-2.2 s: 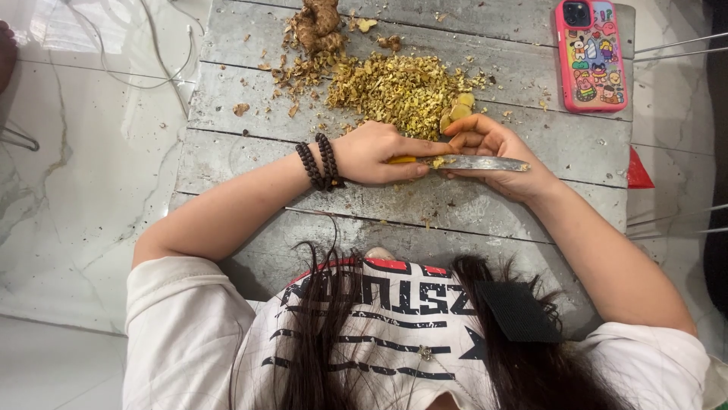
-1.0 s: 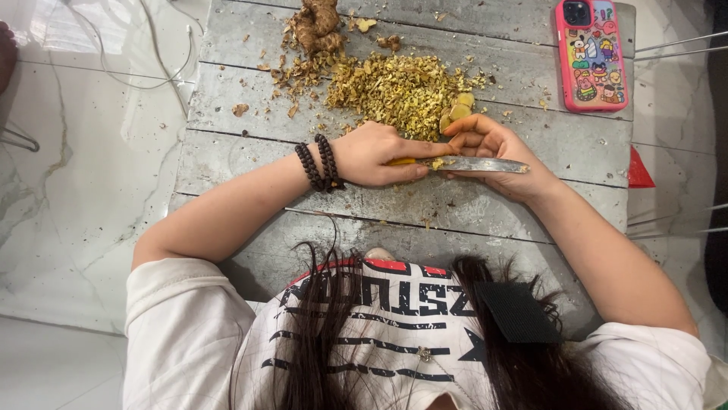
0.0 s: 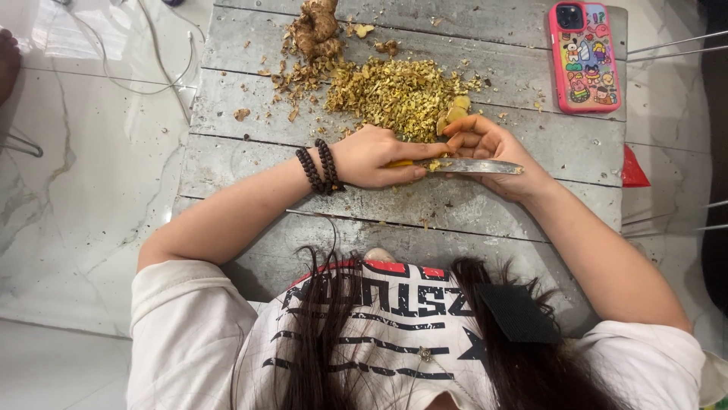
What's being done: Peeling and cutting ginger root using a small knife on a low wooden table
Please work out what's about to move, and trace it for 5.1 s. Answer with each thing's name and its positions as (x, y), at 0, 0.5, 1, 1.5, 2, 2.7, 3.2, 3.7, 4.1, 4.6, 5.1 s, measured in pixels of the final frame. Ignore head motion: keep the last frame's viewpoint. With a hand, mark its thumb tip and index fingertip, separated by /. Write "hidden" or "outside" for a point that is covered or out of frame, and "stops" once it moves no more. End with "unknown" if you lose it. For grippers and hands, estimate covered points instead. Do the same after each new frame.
small knife with yellow handle: (456, 165) (460, 164) (461, 157) (461, 160) (460, 162) (459, 172) (465, 166) (464, 173) stops
right hand: (457, 163)/(453, 128) (461, 162)/(455, 125) (458, 160)/(457, 123) (465, 154)/(459, 123) (464, 149)/(455, 123) (462, 159)/(451, 131) stops

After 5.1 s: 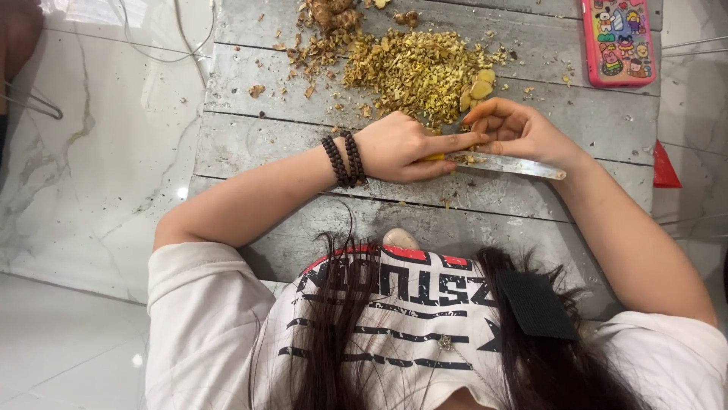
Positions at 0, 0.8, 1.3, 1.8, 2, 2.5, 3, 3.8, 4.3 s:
small knife with yellow handle: (493, 162) (493, 162) (492, 159) (489, 162) (492, 154) (488, 161) (492, 158) (474, 168) (472, 180)
small piece of peeled ginger: hidden hidden hidden hidden hidden (469, 148) (468, 144) (456, 155) (451, 166)
left hand: (449, 163)/(480, 138) (450, 163)/(480, 141) (449, 161)/(480, 136) (447, 163)/(476, 139) (449, 158)/(477, 139) (448, 164)/(474, 140) (446, 160)/(475, 130) (429, 173)/(459, 139) (429, 181)/(461, 151)
right hand: (486, 148)/(473, 119) (486, 147)/(474, 121) (486, 147)/(472, 123) (483, 147)/(471, 119) (485, 149)/(472, 120) (482, 150)/(471, 120) (474, 151)/(468, 124) (467, 159)/(458, 126) (465, 170)/(455, 144)

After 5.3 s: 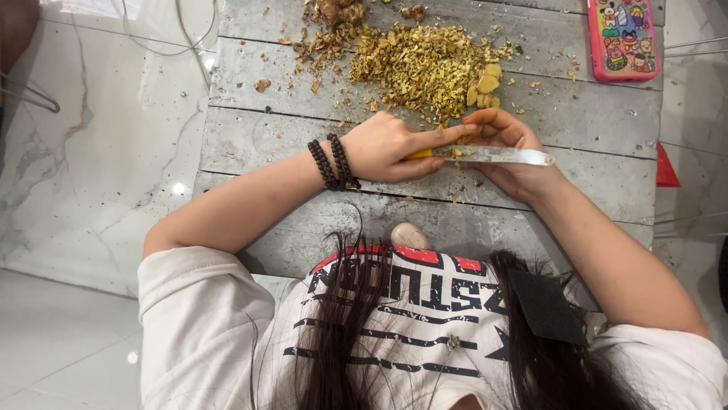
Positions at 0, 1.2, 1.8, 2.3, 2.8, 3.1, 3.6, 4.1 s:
small knife with yellow handle: (481, 154) (478, 159) (480, 151) (480, 157) (477, 168) (477, 159) (475, 172) (474, 172)
small piece of peeled ginger: (464, 140) (461, 145) (460, 145) (460, 148) (461, 152) (459, 153) stops
left hand: (438, 160)/(468, 128) (438, 162)/(468, 135) (436, 157)/(465, 135) (436, 160)/(465, 139) (435, 169)/(467, 141) (434, 161)/(466, 140) (430, 172)/(466, 139) (430, 174)/(466, 140)
right hand: (478, 151)/(473, 120) (476, 152)/(469, 110) (475, 156)/(467, 116) (478, 153)/(467, 117) (473, 153)/(465, 119) (477, 153)/(462, 118) (468, 155)/(459, 122) (464, 157)/(453, 123)

